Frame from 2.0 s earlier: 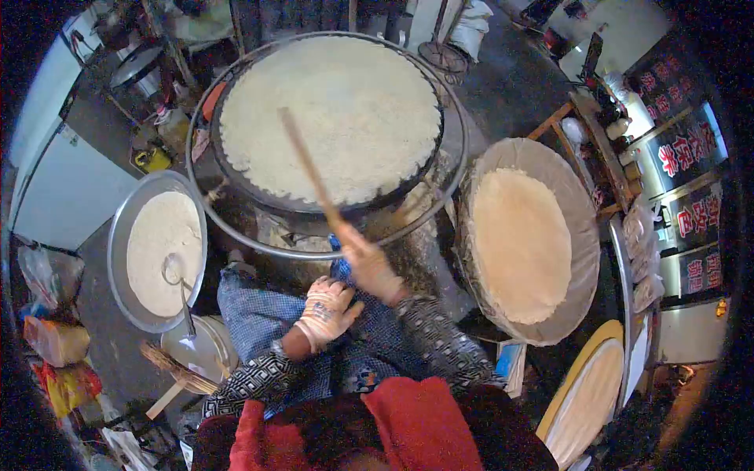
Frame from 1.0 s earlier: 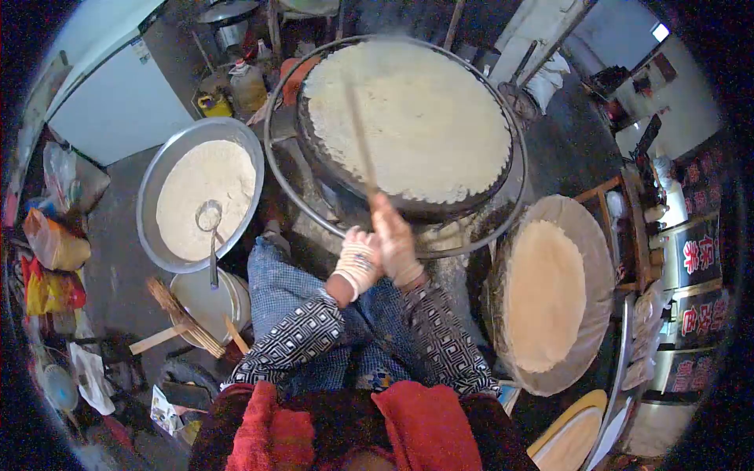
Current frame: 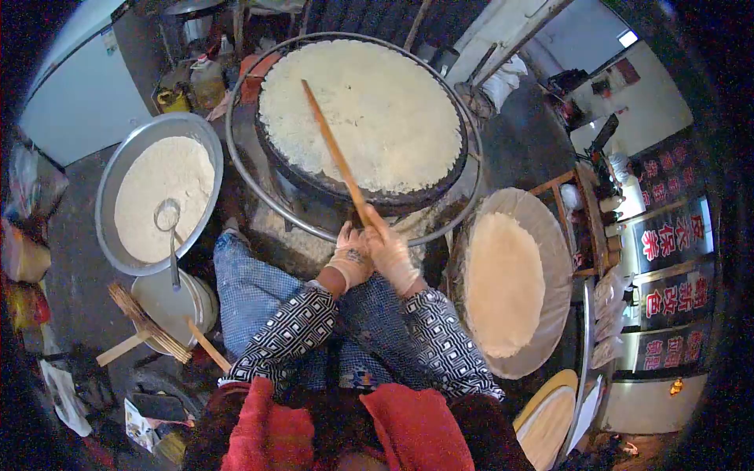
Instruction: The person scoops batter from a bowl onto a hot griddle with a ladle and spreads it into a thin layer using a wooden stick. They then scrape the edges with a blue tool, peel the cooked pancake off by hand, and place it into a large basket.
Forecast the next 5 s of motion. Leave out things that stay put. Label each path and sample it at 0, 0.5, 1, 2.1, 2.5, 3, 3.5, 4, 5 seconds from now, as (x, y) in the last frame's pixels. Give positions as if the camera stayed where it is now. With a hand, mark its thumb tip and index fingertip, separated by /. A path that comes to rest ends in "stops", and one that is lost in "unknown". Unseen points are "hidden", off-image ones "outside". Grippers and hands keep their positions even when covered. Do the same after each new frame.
thin wooden spreading stick: (338, 159) (428, 148) (463, 131) (212, 329) (197, 332) hidden hidden hidden hidden
long flat wooden stick: (209, 346) (209, 346) (209, 346) (209, 346) (199, 346) (273, 375) (428, 165) (439, 198) (361, 167)
round rotating griddle with metal ring: (358, 126) (362, 127) (360, 130) (355, 127) (355, 127) (355, 127) (355, 127) (377, 136) (362, 123)
large thin pancake: (360, 115) (363, 118) (363, 121) (358, 118) (358, 118) (358, 118) (358, 118) (380, 128) (366, 116)
left hand: (377, 258)/(372, 240) (334, 250)/(322, 231) (253, 206)/(248, 187) (345, 328)/(341, 313) (303, 362)/(300, 346) (276, 302)/(277, 286) (275, 184)/(271, 169) (340, 230)/(332, 216) (354, 146)/(363, 118)
right hand: (369, 232)/(371, 206) (446, 207)/(449, 189) (465, 154)/(468, 145) (267, 365)/(268, 359) (228, 387)/(217, 374) (334, 418)/(340, 418) (404, 299)/(397, 287) (437, 301)/(446, 284) (388, 222)/(379, 213)

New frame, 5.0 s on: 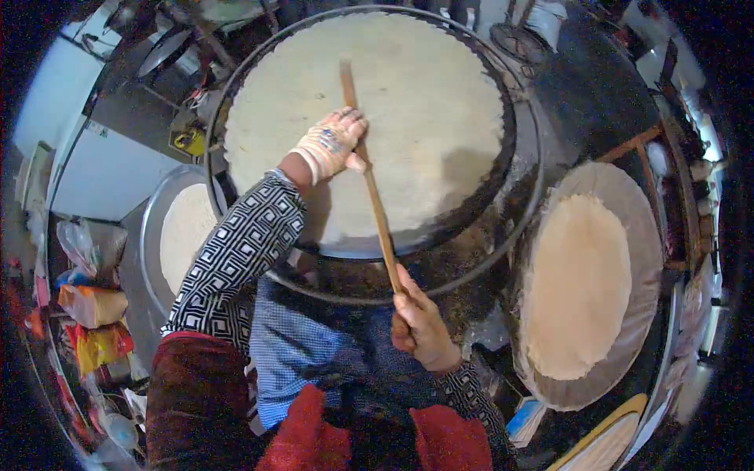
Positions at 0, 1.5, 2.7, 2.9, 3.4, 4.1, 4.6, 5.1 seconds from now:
long flat wooden stick: (373, 198) (275, 247) (450, 256) (398, 217) (270, 254) (305, 264) (264, 220) (378, 277)
round rotating griddle with metal ring: (368, 139) (368, 139) (368, 139) (368, 139) (368, 139) (368, 139) (351, 125) (358, 130)
large thin pancake: (365, 130) (365, 130) (365, 130) (365, 130) (365, 130) (365, 130) (351, 113) (355, 117)
left hand: (362, 167)/(364, 123) (258, 224)/(242, 185) (447, 238)/(465, 189) (391, 200)/(394, 156) (257, 232)/(241, 192) (297, 250)/(283, 199) (267, 274)/(255, 259) (366, 338)/(362, 295)
right hand: (400, 299)/(398, 273) (324, 331)/(324, 302) (437, 373)/(442, 346) (421, 344)/(413, 315) (331, 341)/(329, 313) (358, 362)/(358, 334) (317, 334)/(320, 305) (410, 409)/(420, 385)

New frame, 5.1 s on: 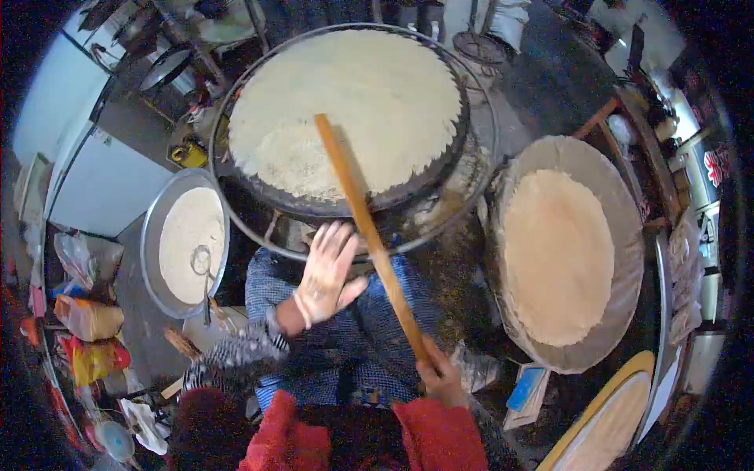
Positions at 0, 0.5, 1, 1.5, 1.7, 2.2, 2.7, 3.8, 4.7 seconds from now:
long flat wooden stick: (372, 241) (417, 214) (299, 222) (460, 195) (443, 192) (303, 254) (305, 208) (366, 169) (424, 191)
left hand: (366, 283)/(360, 238) (412, 195)/(419, 151) (289, 204)/(278, 166) (456, 182)/(459, 140) (437, 186)/(432, 149) (284, 247)/(265, 206) (292, 254)/(283, 244) (359, 151)/(354, 121) (416, 168)/(420, 126)
right hand: (414, 363)/(420, 338) (439, 316)/(433, 294) (349, 302)/(347, 281) (468, 293)/(470, 275) (465, 291)/(456, 274) (364, 333)/(360, 311) (341, 301)/(340, 280) (400, 259)/(390, 245) (417, 293)/(427, 273)

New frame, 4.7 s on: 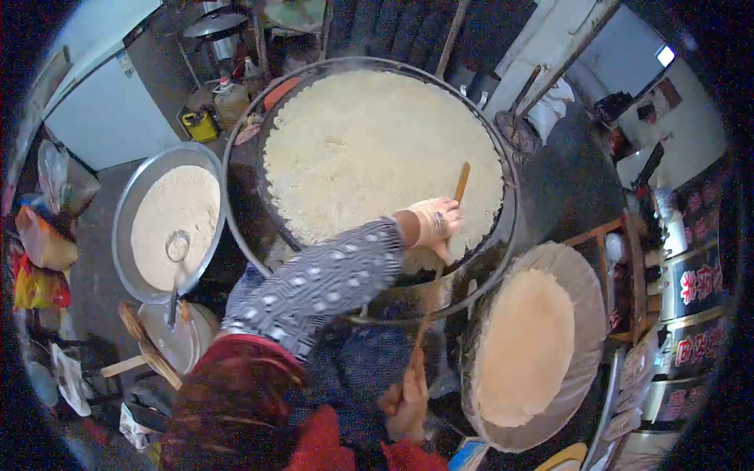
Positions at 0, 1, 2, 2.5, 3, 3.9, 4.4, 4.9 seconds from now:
long flat wooden stick: (438, 273) (309, 236) (227, 366) hidden hidden (174, 391) stops
blue scraper: (467, 455) (467, 455) (467, 455) (467, 455) (455, 454) (349, 312) (337, 293) (337, 284)
round rotating griddle with metal ring: (379, 171) (374, 182) (380, 181) (380, 181) (380, 181) (369, 193) (368, 187) (369, 187)
large thin pancake: (383, 162) (378, 173) (382, 171) (382, 171) (382, 171) (373, 185) (366, 179) (383, 172)
left hand: (441, 251)/(458, 210) (250, 263)/(247, 238) (331, 388)/(331, 369) (281, 324)/(266, 304) (289, 328)/(274, 313) (213, 257)/(211, 233) (226, 241)/(227, 232) (354, 419)/(360, 408)
right hand: (409, 371)/(420, 353) (345, 343)/(345, 319) (215, 438)/(194, 404) (402, 431)/(418, 421) (435, 459)/(462, 463) (365, 317)/(363, 309) (353, 296)/(350, 287) (346, 291)/(346, 285)

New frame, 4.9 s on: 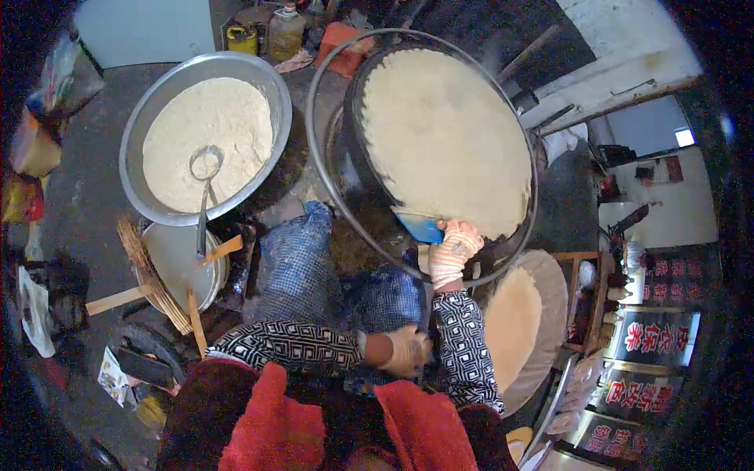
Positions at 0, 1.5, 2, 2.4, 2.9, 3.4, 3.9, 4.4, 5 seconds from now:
blue scraper: (421, 227) (443, 229) (444, 236) (413, 204) (413, 225) (427, 228) (436, 223) (440, 222) (463, 245)
round rotating griddle with metal ring: (436, 151) (428, 150) (437, 154) (439, 156) (442, 172) (453, 190) (457, 198) (448, 190) (476, 224)
large thin pancake: (447, 141) (429, 135) (436, 130) (443, 131) (462, 151) (467, 161) (460, 153) (457, 157) (466, 173)
left hand: (411, 356)/(415, 345) (376, 275)/(367, 261) (405, 353)/(399, 340) (337, 261)/(338, 242) (317, 217)/(323, 190) (433, 380)/(430, 372) (337, 280)/(341, 267) (320, 229)/(330, 202) (403, 371)/(407, 359)
right hand: (438, 234)/(441, 229) (434, 224)/(436, 222) (441, 219)/(439, 216) (417, 211)/(414, 193) (419, 219)/(418, 206) (423, 220)/(422, 210) (424, 210)/(422, 204) (426, 210)/(425, 206) (428, 226)/(425, 223)

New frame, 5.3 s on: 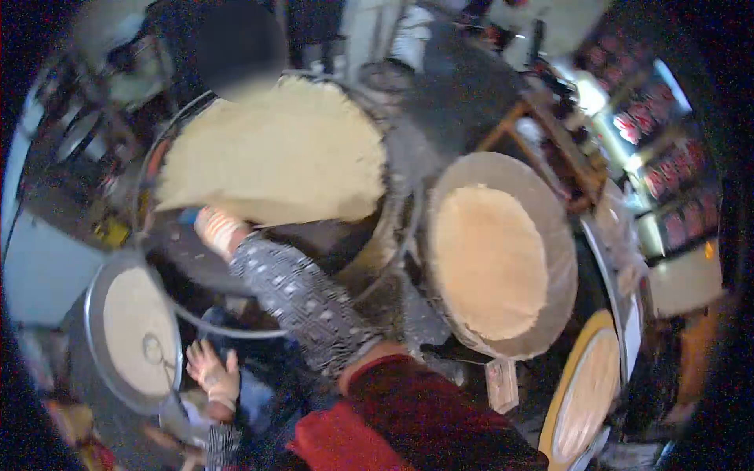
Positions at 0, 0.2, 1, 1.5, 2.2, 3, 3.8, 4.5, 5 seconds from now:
blue scraper: (191, 217) (183, 222) (180, 226) (189, 234) hidden hidden (478, 422) (451, 444) (451, 444)
round rotating griddle with metal ring: (271, 188) (264, 202) (264, 202) (264, 222) (241, 228) (241, 228) (241, 228) (220, 243) (215, 246)
large thin pancake: (276, 155) (260, 159) (263, 181) (264, 191) (250, 187) (237, 175) (224, 225) (213, 232) (208, 237)
left hand: (230, 356)/(201, 342) (233, 357)/(201, 343) (246, 363)/(215, 351) (187, 342)/(168, 323) (297, 395)/(290, 373) (246, 389)/(224, 369) (247, 406)/(228, 383) (196, 366)/(182, 350) (300, 424)/(291, 415)
right hand: (207, 222)/(209, 215) (213, 223)/(217, 221) (213, 219)/(217, 217) (226, 210)/(228, 205) (219, 252)/(222, 248) (282, 195)/(284, 180) (463, 425)/(477, 423) (350, 404)/(349, 395) (311, 402)/(311, 395)

